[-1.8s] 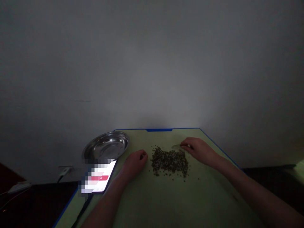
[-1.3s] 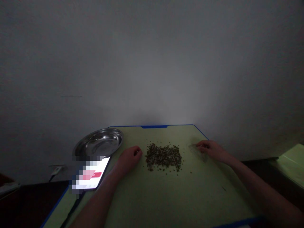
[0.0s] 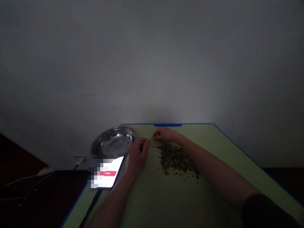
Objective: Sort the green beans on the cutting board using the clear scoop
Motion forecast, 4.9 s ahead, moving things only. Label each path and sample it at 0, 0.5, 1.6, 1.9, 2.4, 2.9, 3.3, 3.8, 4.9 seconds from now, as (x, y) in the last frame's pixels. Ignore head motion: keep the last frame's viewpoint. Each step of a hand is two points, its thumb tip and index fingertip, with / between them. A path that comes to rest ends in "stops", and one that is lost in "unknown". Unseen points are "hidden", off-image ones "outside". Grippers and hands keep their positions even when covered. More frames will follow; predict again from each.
clear plastic protractor scoop: (155, 142) (152, 167) (164, 196) (170, 194) (193, 175) (196, 179) (193, 182) (194, 181) (187, 211)
pile of green beans: (177, 160) (176, 166) (179, 156) (179, 156) (176, 159) (178, 158) (178, 159) (178, 159) (183, 161)
left hand: (147, 142)/(148, 145) (144, 141)/(146, 142) (145, 142)/(147, 144) (149, 143)/(150, 147) (154, 147)/(154, 150) stops
right hand: (153, 140)/(152, 136) (150, 162)/(147, 162) (159, 191)/(154, 191) (165, 188)/(162, 188) (188, 171)/(188, 174) (190, 172)/(190, 175) (188, 173)/(188, 176) (189, 173)/(191, 177) (180, 203)/(180, 203)

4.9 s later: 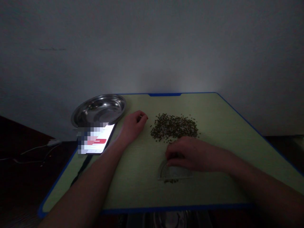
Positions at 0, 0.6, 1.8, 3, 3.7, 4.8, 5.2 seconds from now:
clear plastic protractor scoop: (175, 171) (178, 195) (179, 186) (184, 163) (186, 154) (181, 147) (175, 156)
left hand: (147, 117)/(147, 121) (146, 117)/(147, 121) (104, 137)/(82, 143) (107, 117)/(88, 118) (92, 126)/(89, 125) (151, 121)/(149, 121) (150, 122)/(148, 122)
right hand: (169, 165)/(170, 165) (172, 190)/(174, 187) (173, 181)/(175, 178) (176, 158)/(180, 158) (179, 147)/(185, 149) (176, 141)/(179, 144) (169, 149)/(170, 151)

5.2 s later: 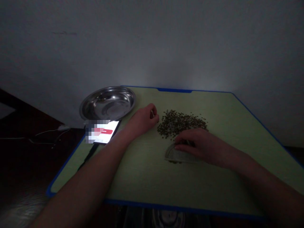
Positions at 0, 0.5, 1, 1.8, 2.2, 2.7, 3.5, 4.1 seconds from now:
clear plastic protractor scoop: (181, 155) (180, 176) (182, 194) (183, 197) (185, 198) (220, 136) (221, 151) (212, 154)
right hand: (175, 147)/(176, 149) (173, 168)/(176, 170) (174, 187)/(179, 187) (178, 193)/(181, 194) (179, 195)/(181, 194) (217, 125)/(221, 130) (217, 145)/(226, 146) (210, 147)/(219, 149)

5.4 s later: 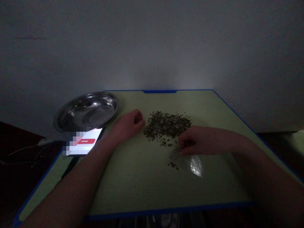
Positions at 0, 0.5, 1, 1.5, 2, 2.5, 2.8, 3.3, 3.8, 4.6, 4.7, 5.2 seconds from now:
clear plastic protractor scoop: (186, 163) (182, 169) (171, 187) (172, 198) (176, 166) (171, 152) (180, 132) (183, 122) (182, 124) (180, 132) (178, 133) (197, 139)
right hand: (182, 154)/(187, 155) (177, 162)/(182, 162) (165, 183)/(168, 181) (166, 195)/(167, 192) (170, 160)/(174, 163) (168, 144)/(171, 147) (177, 124)/(179, 127) (182, 114)/(183, 114) (181, 117)/(179, 118) (177, 125)/(178, 128) (177, 127)/(177, 130) (188, 133)/(193, 137)

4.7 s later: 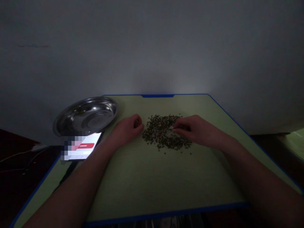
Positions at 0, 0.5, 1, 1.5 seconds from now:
clear plastic protractor scoop: (176, 136) (195, 141) (198, 159) (192, 159)
right hand: (174, 131)/(175, 134) (186, 137)/(190, 140) (198, 151)/(201, 152) (191, 150)/(194, 151)

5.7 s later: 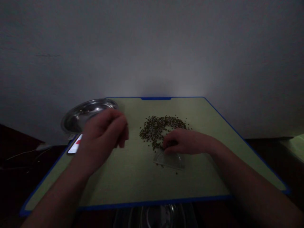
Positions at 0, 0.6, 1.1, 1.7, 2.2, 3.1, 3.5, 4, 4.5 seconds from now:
clear plastic protractor scoop: (170, 160) (173, 168) (157, 179) (160, 192) (160, 193) (183, 142) (191, 142) (189, 147) (185, 150)
left hand: (121, 125)/(123, 134) (139, 120)/(137, 126) (140, 123)/(138, 128) (140, 123)/(138, 128) (140, 122)/(138, 128) (140, 125)/(137, 126) stops
right hand: (166, 153)/(166, 154) (170, 160)/(173, 161) (153, 171)/(152, 174) (155, 189)/(157, 189) (156, 192)/(155, 190) (176, 134)/(181, 137) (184, 137)/(186, 139) (180, 141)/(183, 143) (178, 144)/(182, 145)

